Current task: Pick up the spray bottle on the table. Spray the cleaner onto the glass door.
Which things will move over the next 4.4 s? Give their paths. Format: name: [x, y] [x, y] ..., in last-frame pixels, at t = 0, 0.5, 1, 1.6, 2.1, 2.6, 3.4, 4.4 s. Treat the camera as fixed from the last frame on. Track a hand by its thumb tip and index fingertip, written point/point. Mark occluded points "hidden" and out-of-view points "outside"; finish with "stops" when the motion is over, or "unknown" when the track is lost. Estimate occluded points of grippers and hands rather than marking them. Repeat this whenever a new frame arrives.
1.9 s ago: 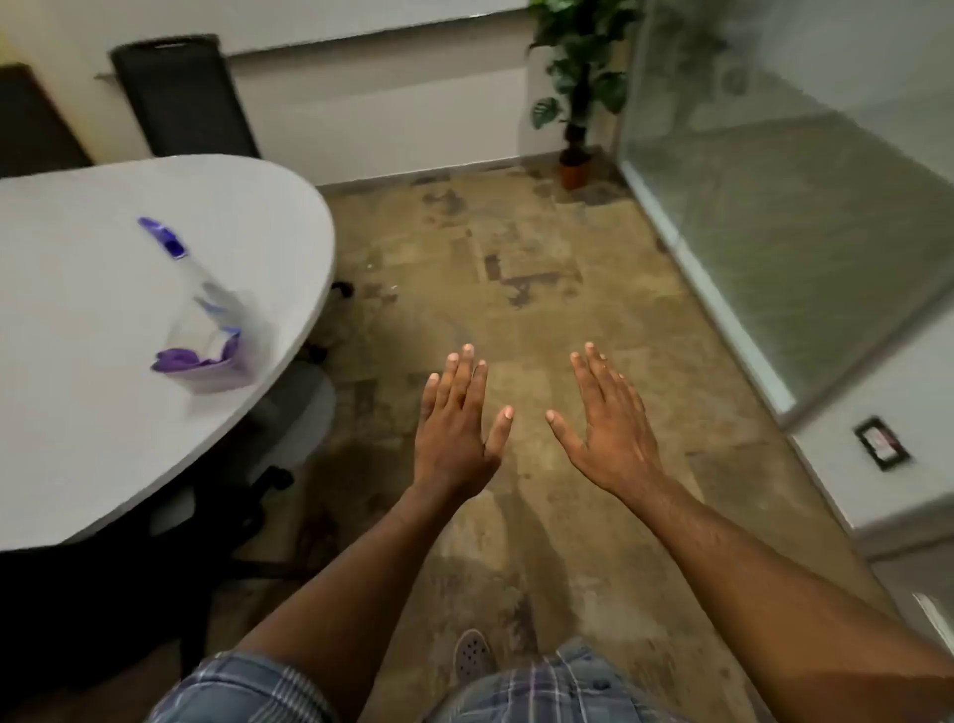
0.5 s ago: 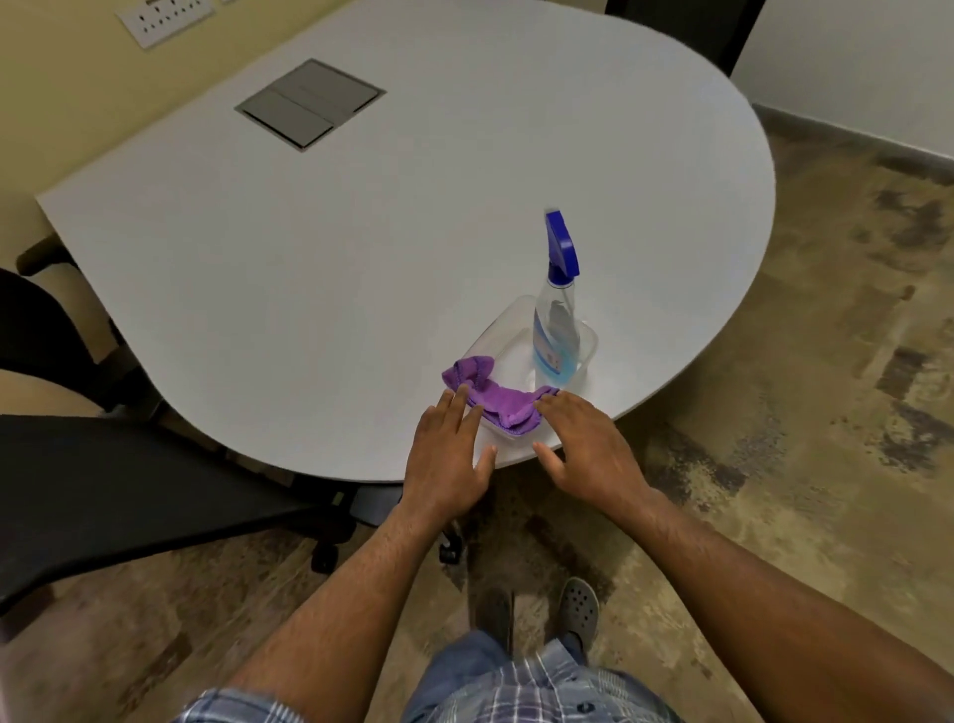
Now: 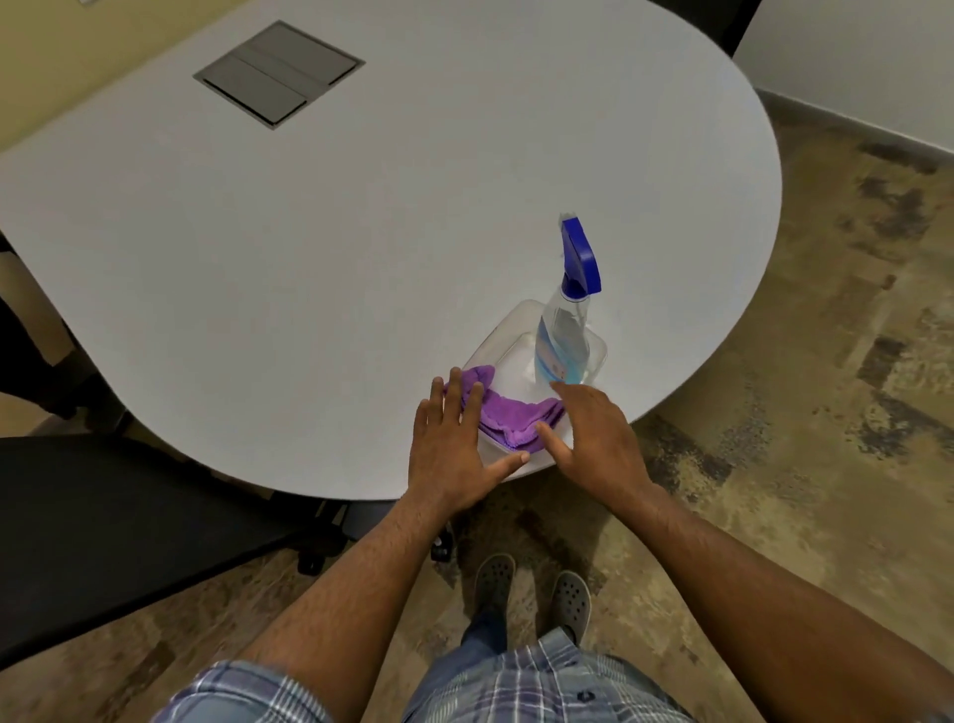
clear spray bottle with blue trigger head: [565, 316] [564, 313] [576, 277] [766, 393] outside hidden hidden hidden
left hand: [527, 452]/[474, 373] [532, 447]/[470, 373] [539, 441]/[479, 358] [760, 510]/[708, 346] outside unknown
right hand: [533, 419]/[557, 379] [540, 311]/[594, 274] [564, 273]/[608, 248] [737, 383]/[789, 379] unknown

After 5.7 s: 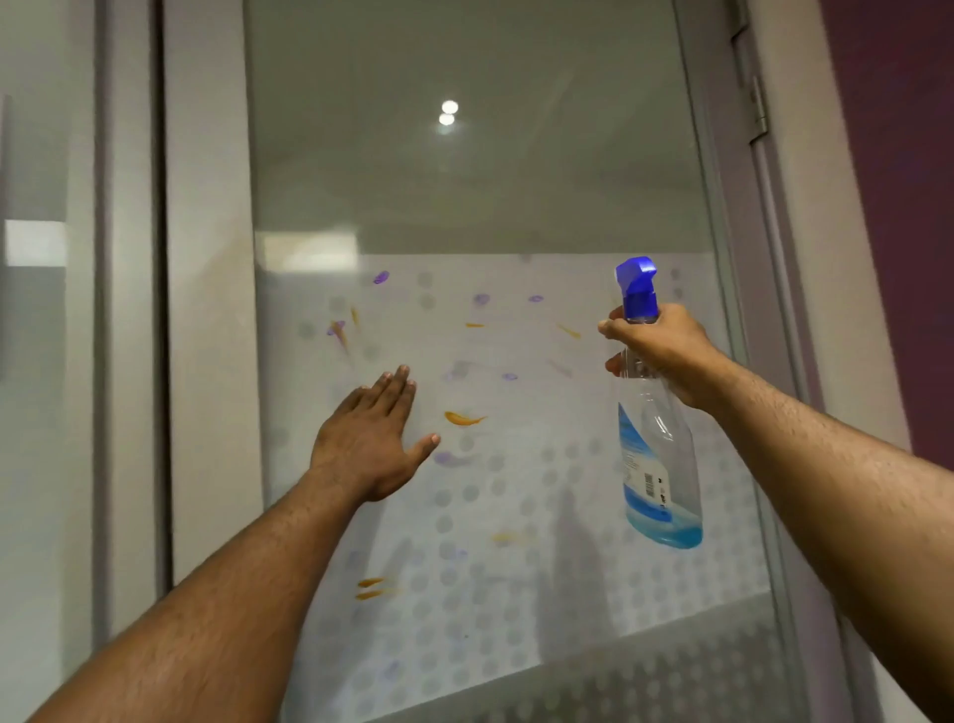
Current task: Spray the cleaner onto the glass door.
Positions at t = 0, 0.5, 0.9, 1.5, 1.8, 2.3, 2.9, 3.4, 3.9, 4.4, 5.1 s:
clear spray bottle with blue trigger head: [653, 417] [705, 420] [705, 429] [537, 585] [458, 680] [516, 661] [699, 599] [730, 581] [757, 678] outside outside
left hand: [433, 427]/[407, 367] [427, 438]/[400, 375] [426, 436]/[399, 375] [342, 500]/[300, 437] [296, 525]/[245, 467] [336, 528]/[292, 466] [513, 506]/[488, 444] [518, 505]/[492, 444] [521, 509]/[493, 442] [422, 540]/[393, 473] [379, 657]/[346, 582]
right hand: [600, 325]/[612, 324] [654, 342]/[668, 339] [654, 346]/[672, 331] [490, 503]/[488, 476] [404, 588]/[401, 564] [476, 573]/[480, 540] [655, 515]/[660, 490] [689, 498]/[696, 478] [688, 587]/[690, 561] [556, 710]/[561, 673] outside

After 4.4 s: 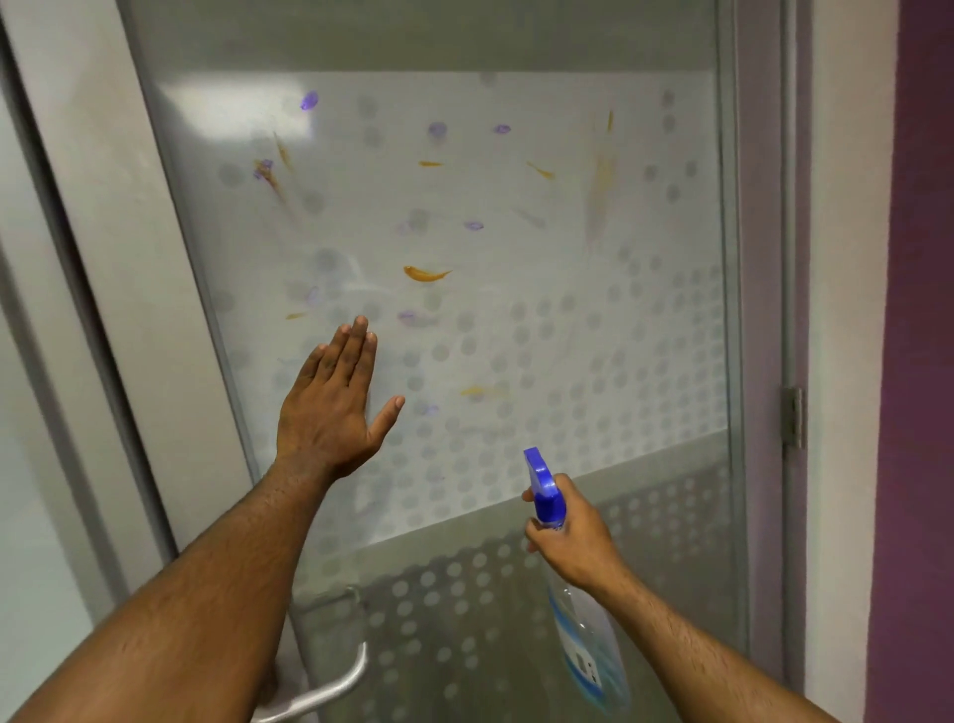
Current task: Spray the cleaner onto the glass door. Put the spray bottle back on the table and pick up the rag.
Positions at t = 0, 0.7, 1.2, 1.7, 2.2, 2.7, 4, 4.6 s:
clear spray bottle with blue trigger head: [574, 596] [508, 644] outside outside hidden hidden hidden hidden
left hand: [395, 393]/[360, 331] [361, 493]/[323, 433] outside/[382, 703] outside unknown
right hand: [527, 526]/[532, 498] [466, 590]/[466, 557] [420, 698]/[429, 684] outside unknown

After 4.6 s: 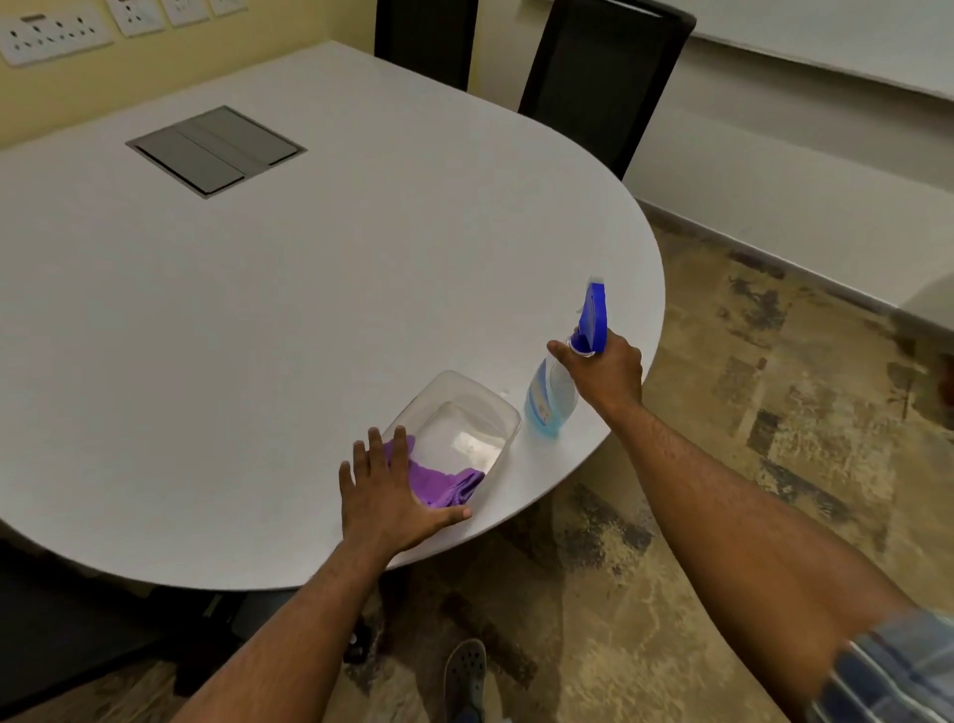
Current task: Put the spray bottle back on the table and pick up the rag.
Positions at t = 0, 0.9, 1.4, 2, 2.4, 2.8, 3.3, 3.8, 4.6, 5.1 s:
purple microfiber rag: [437, 482] [437, 482] [414, 482] [425, 480] [439, 476] [442, 477] [438, 482] [441, 483] [451, 453] [448, 461]
left hand: [467, 505]/[396, 420] [407, 463]/[368, 427] [375, 471]/[382, 434] [398, 447]/[394, 439] [411, 439]/[417, 424] [423, 444]/[431, 426] [422, 438]/[443, 427] [422, 450]/[433, 436] [417, 402]/[429, 406] [424, 432]/[434, 416]
right hand: [553, 340]/[581, 334] [546, 403]/[589, 388] [425, 520]/[437, 477] [453, 493]/[444, 477] [474, 459]/[468, 449] [471, 467]/[469, 456] [465, 478]/[465, 459] [462, 479]/[466, 459] [500, 436]/[496, 423] [475, 454]/[485, 434]

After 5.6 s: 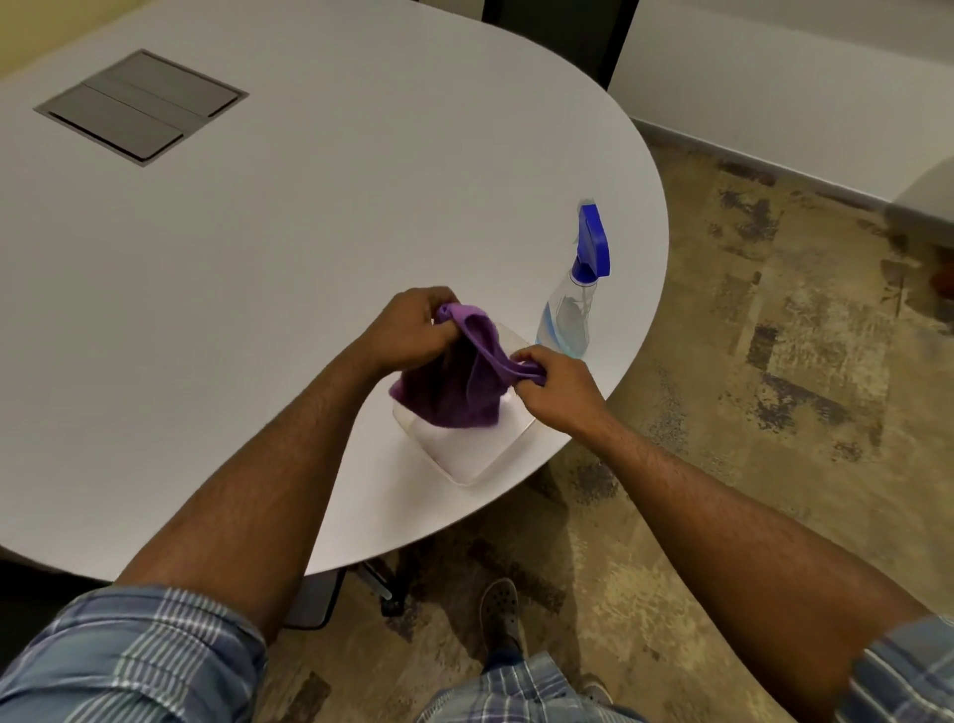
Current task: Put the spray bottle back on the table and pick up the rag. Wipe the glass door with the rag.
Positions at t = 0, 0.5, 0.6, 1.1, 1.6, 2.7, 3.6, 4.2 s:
purple microfiber rag: [461, 371] [497, 356] [509, 369] [765, 484] outside hidden hidden hidden
left hand: [463, 321]/[460, 324] [532, 289]/[544, 284] [549, 293]/[554, 293] [817, 420]/[781, 418] outside unknown
right hand: [512, 374]/[510, 359] [514, 338]/[538, 293] [536, 345]/[544, 318] [845, 516]/[878, 546] outside unknown

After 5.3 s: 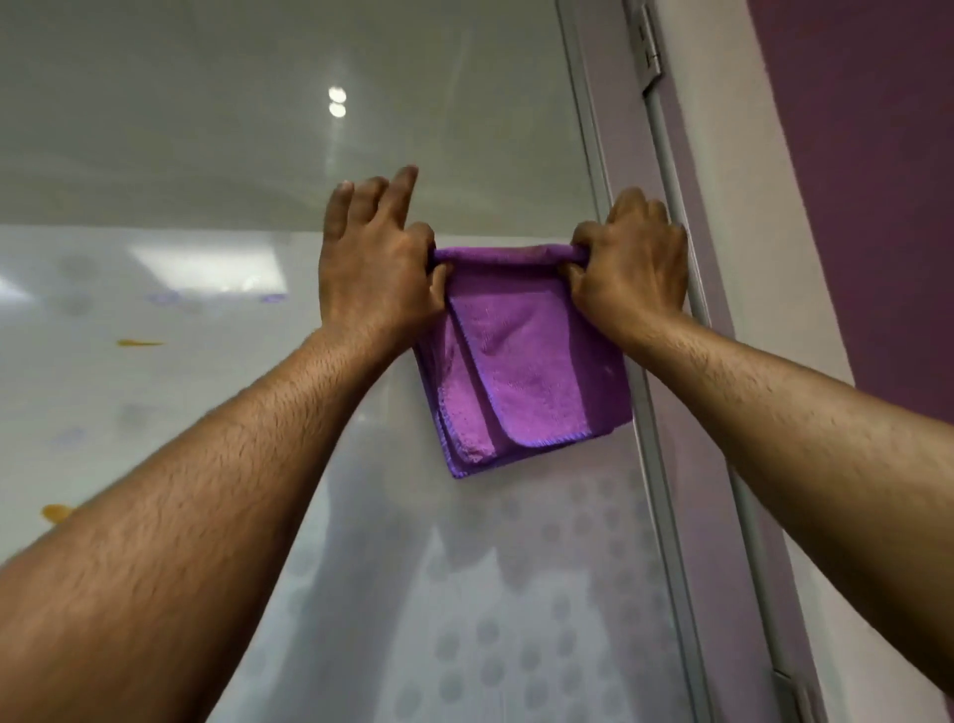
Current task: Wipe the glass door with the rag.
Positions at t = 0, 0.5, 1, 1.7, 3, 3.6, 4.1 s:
purple microfiber rag: [520, 353] [510, 331] [511, 337] [489, 390] [476, 366] [397, 371] [181, 512]
left hand: [442, 256]/[414, 245] [442, 238]/[402, 172] [424, 219]/[377, 157] [287, 177]/[264, 119] [10, 217]/outside outside outside
right hand: [570, 247]/[580, 243] [471, 280]/[525, 231] [445, 310]/[483, 234] [441, 380]/[424, 316] [390, 334]/[430, 266] [315, 339]/[326, 274] [85, 513]/[63, 443]

